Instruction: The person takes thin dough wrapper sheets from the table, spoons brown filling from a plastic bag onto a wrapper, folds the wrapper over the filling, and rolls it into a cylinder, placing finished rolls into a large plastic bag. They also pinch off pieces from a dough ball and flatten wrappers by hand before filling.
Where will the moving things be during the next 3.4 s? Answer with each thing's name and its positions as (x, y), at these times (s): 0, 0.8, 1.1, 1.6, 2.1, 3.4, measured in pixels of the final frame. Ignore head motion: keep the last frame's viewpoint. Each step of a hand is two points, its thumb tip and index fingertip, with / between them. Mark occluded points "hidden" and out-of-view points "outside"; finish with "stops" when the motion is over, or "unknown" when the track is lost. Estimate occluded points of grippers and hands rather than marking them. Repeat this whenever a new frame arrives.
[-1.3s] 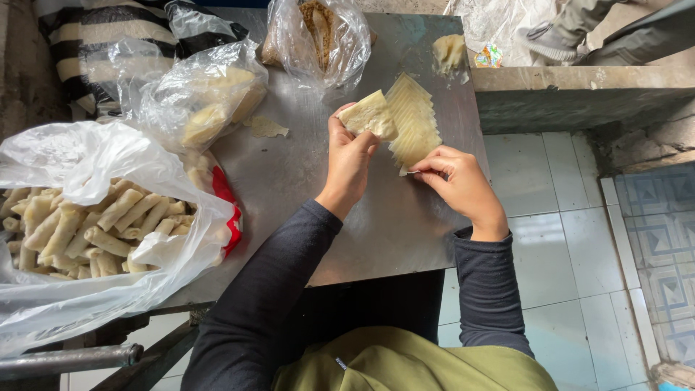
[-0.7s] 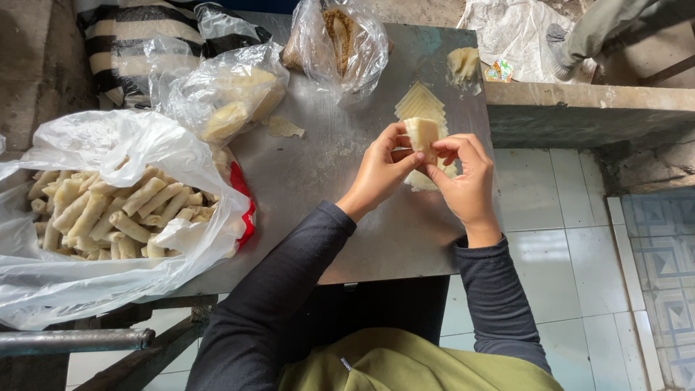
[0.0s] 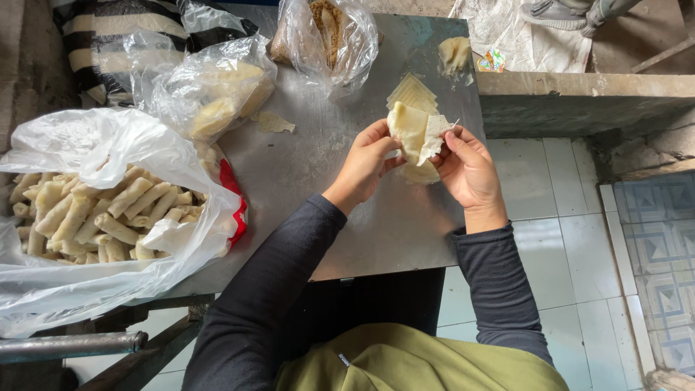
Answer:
folded stack of pale dough wrappers: (408, 128) (392, 108) (385, 99) (402, 99) (406, 107) (376, 116)
torn dough wrapper scrap: (435, 136) (286, 114) (279, 122) stops
left hand: (398, 140)/(409, 124) (375, 115)/(385, 108) (384, 121)/(387, 99) (398, 118)/(398, 107) (400, 119)/(399, 113) (370, 114)/(369, 110)
right hand: (452, 135)/(450, 133) (342, 100)/(328, 82) (383, 109)/(385, 88) (408, 125)/(412, 112) (422, 123)/(418, 118) (457, 129)/(453, 123)

